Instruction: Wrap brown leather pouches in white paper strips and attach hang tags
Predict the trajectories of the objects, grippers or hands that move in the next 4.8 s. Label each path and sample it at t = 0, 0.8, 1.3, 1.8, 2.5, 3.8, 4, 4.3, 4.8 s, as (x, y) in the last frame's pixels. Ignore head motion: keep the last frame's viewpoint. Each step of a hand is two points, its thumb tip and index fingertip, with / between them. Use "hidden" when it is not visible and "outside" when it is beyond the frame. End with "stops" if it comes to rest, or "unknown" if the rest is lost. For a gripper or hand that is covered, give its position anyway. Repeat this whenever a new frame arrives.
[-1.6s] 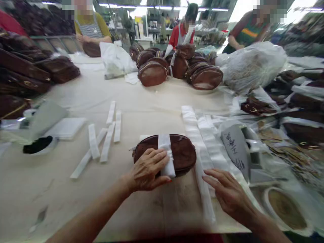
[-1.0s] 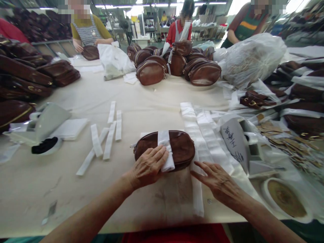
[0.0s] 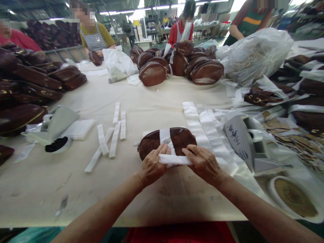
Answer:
wide white paper wrapping strip: (167, 142) (167, 141) (167, 139) (167, 139) (166, 140) (167, 146) (167, 149) (167, 145) (166, 144)
long narrow white paper strip: (182, 160) (220, 169) (184, 158) (190, 154) (142, 163) stops
left hand: (170, 159)/(171, 149) (166, 156)/(170, 147) (165, 161)/(171, 146) (163, 155)/(172, 146) (165, 158)/(171, 149) (168, 164)/(170, 161) stops
right hand: (186, 155)/(183, 150) (232, 153)/(213, 158) (168, 162)/(168, 164) (167, 162)/(165, 166) (189, 186)/(174, 176) (185, 173)/(175, 169) (193, 157)/(199, 150) (190, 153)/(194, 153) (194, 155)/(197, 150)

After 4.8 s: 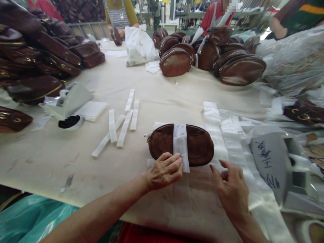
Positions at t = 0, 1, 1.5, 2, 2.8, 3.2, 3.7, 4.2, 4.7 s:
wide white paper wrapping strip: (181, 148) (181, 141) (180, 141) (179, 142) (181, 145) (181, 145) (181, 144) (181, 158) (181, 167)
left hand: (180, 169)/(183, 168) (178, 165)/(184, 153) unknown
right hand: (211, 167)/(215, 163) (191, 170)/(182, 163) unknown

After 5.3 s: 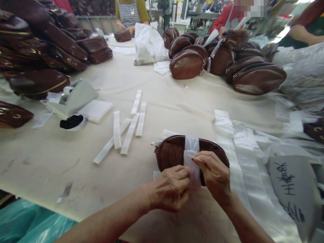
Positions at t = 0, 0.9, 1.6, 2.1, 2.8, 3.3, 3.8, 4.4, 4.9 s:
brown oval leather pouch: (191, 157) (192, 157) (187, 159) (187, 159) (185, 160) (189, 159) stops
wide white paper wrapping strip: (191, 159) (193, 149) (195, 158) (196, 158) (193, 159) (192, 157) (193, 157) (192, 157) (191, 152)
left hand: (191, 193)/(191, 190) (188, 179)/(194, 171) (195, 178)/(197, 172) (196, 181)/(198, 171) (194, 179)/(196, 172) (194, 182)/(194, 172) (192, 183)/(192, 174) (194, 181)/(193, 173) (196, 187)/(189, 186)
right hand: (197, 159)/(195, 163) (197, 153)/(197, 158) outside unknown

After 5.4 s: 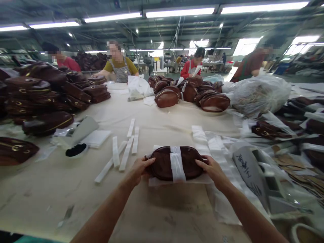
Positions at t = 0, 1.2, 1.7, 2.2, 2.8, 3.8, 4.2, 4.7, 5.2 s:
wide white paper wrapping strip: (177, 164) (176, 174) stops
brown hang tag with string: hidden (307, 178) outside (285, 139) (212, 157) (217, 156) (219, 157) (217, 160) (203, 180)
right hand: (195, 160)/(197, 158) (293, 176)/(295, 180) outside (308, 146)/(295, 149) (227, 160)/(219, 163) (229, 161)/(223, 166) (228, 163)/(224, 167) (219, 165)/(213, 164) (207, 186)/(201, 180)

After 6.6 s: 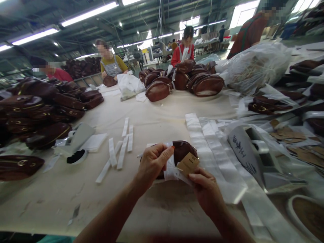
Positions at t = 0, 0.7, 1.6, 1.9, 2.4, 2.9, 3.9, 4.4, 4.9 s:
brown oval leather pouch: (172, 157) (172, 157) (170, 162) (172, 164) (172, 162) (172, 163) (167, 164) (167, 165) (164, 164)
brown hang tag with string: (188, 164) (173, 172) (149, 174) (143, 167) (144, 162) (144, 163) (151, 161) stops
left hand: (175, 148)/(173, 159) (150, 148)/(156, 153) (141, 167)/(144, 162) (140, 163)/(146, 159) (140, 159)/(143, 152) (141, 161)/(145, 157) (141, 164)/(142, 162) stops
right hand: (190, 175)/(190, 175) (181, 184)/(180, 174) (141, 156)/(148, 158) (131, 152)/(139, 154) (131, 151)/(138, 154) (131, 152)/(139, 156) (137, 154)/(143, 156) stops

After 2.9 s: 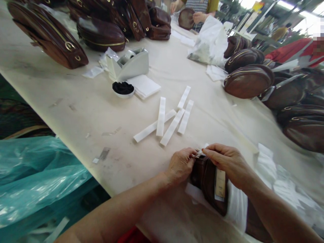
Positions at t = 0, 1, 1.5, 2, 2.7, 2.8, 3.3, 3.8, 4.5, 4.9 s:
brown oval leather pouch: (227, 194) (228, 196) (229, 197) (231, 198) stops
left hand: (193, 159)/(200, 158) (192, 162)/(195, 163) (190, 162)/(195, 162) (189, 162)/(194, 162) (190, 161)/(192, 164) (190, 161)/(192, 164) (184, 162)/(186, 165) (182, 154)/(182, 156) (187, 154)/(185, 153) (198, 153)/(190, 149)
right hand: (203, 149)/(204, 158) (200, 151)/(201, 158) (199, 154)/(200, 159) (199, 154)/(200, 160) (199, 154)/(199, 160) (199, 154)/(199, 160) (199, 156)/(197, 161) (194, 157)/(192, 162) (197, 155)/(194, 160) (197, 154)/(194, 159)

